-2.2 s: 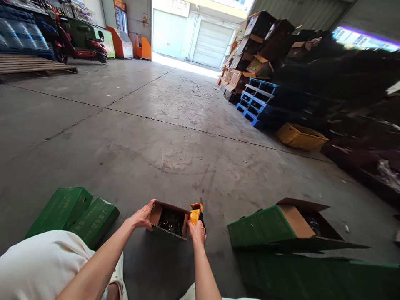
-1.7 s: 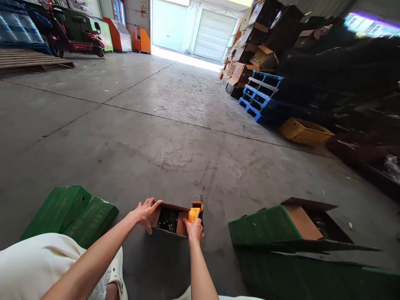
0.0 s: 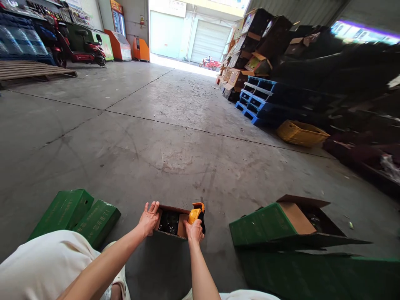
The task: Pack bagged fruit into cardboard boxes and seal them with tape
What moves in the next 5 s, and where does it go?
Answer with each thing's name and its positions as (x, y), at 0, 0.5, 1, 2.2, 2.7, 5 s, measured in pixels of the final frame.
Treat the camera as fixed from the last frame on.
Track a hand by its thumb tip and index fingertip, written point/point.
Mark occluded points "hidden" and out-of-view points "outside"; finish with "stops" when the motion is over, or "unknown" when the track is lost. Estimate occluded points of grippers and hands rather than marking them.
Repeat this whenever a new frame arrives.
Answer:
yellow and black tape dispenser: (197, 214) (198, 208) (198, 211) (190, 205) (188, 203) (153, 205)
green cardboard box with bagged fruit: (171, 223) (171, 222) (171, 223) (168, 220) (168, 222) (148, 217)
left hand: (150, 235)/(161, 215) (148, 234)/(159, 216) (148, 235)/(160, 217) (161, 227)/(164, 216) (160, 221)/(162, 215) (146, 236)/(149, 206)
right hand: (187, 221)/(193, 223) (189, 218)/(194, 214) (190, 216)/(197, 214) (173, 234)/(180, 224) (176, 224)/(179, 217) (147, 231)/(147, 228)

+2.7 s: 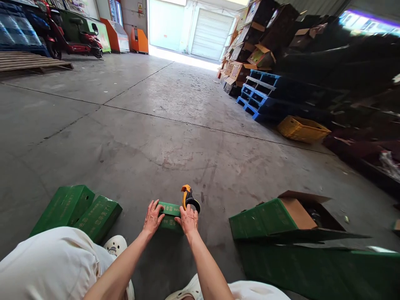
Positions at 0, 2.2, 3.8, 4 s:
yellow and black tape dispenser: (189, 198) (155, 200) (153, 210) (152, 212)
green cardboard box with bagged fruit: (170, 217) (150, 212) (146, 216) (145, 217)
left hand: (162, 215)/(164, 210) (148, 230)/(150, 201) (140, 229)/(151, 208) (139, 229)/(150, 208)
right hand: (177, 218)/(180, 211) (149, 225)/(149, 222) unknown

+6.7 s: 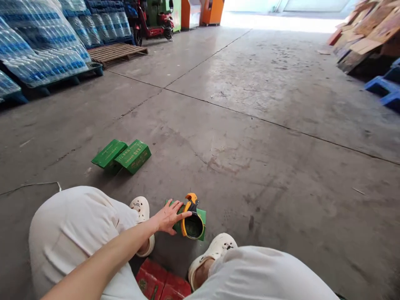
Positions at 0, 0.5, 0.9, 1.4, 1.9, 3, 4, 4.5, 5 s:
yellow and black tape dispenser: (192, 218) (196, 211) (199, 198) (200, 185) (201, 188) (201, 190) (201, 189) (201, 192) (198, 189)
green cardboard box with bagged fruit: (186, 222) (190, 215) (192, 201) (189, 196) (189, 199) (190, 199) (189, 199) stops
closed green cardboard box: (133, 157) (133, 157) (133, 157) (133, 157) (139, 154) (118, 174) (113, 182) (109, 179) (103, 175)
closed green cardboard box: (109, 155) (109, 155) (109, 155) (109, 155) (109, 155) (90, 160) (82, 171) (83, 168) (84, 163)
left hand: (176, 232)/(192, 210) (177, 230)/(194, 205) (184, 214)/(198, 191) (152, 160)/(155, 142) (142, 156)/(136, 144) (121, 160)/(118, 155) (121, 171)/(115, 159) unknown

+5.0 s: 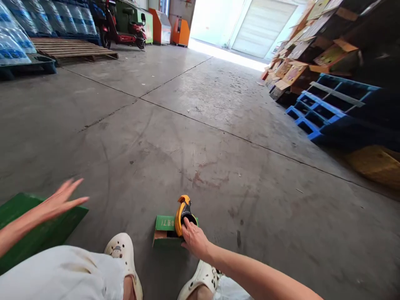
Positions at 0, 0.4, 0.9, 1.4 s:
yellow and black tape dispenser: (184, 216) (184, 216) (182, 227) hidden
green cardboard box with bagged fruit: (173, 232) (177, 230) (179, 228) (183, 221)
left hand: (106, 195)/(105, 177) (163, 262)/(169, 227) (166, 240)/(167, 231) (168, 229)/(175, 217)
right hand: (182, 245)/(181, 230) (182, 244)/(182, 233) (185, 251)/(189, 250) unknown

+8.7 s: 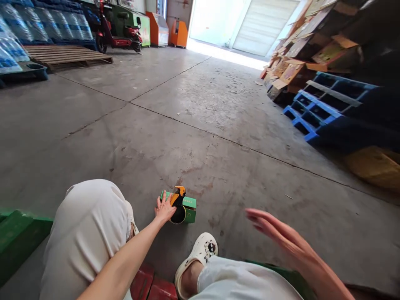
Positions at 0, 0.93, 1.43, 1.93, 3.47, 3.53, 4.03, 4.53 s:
yellow and black tape dispenser: (177, 205) (206, 198) (198, 195) (192, 195) (192, 197) (195, 194) (197, 187) (189, 191)
left hand: (173, 208)/(172, 194) (168, 214)/(171, 200) (169, 203)/(172, 199) (167, 204)/(175, 199) (173, 224)/(181, 204) (172, 224)/(181, 205) (174, 223)/(183, 204) (176, 224)/(184, 203)
right hand: (222, 206)/(225, 208) (201, 198)/(202, 204) (193, 204)/(195, 202) (193, 211)/(194, 203) (191, 205)/(193, 205) (193, 204)/(195, 203) (195, 194)/(200, 196) (188, 191)/(196, 197)

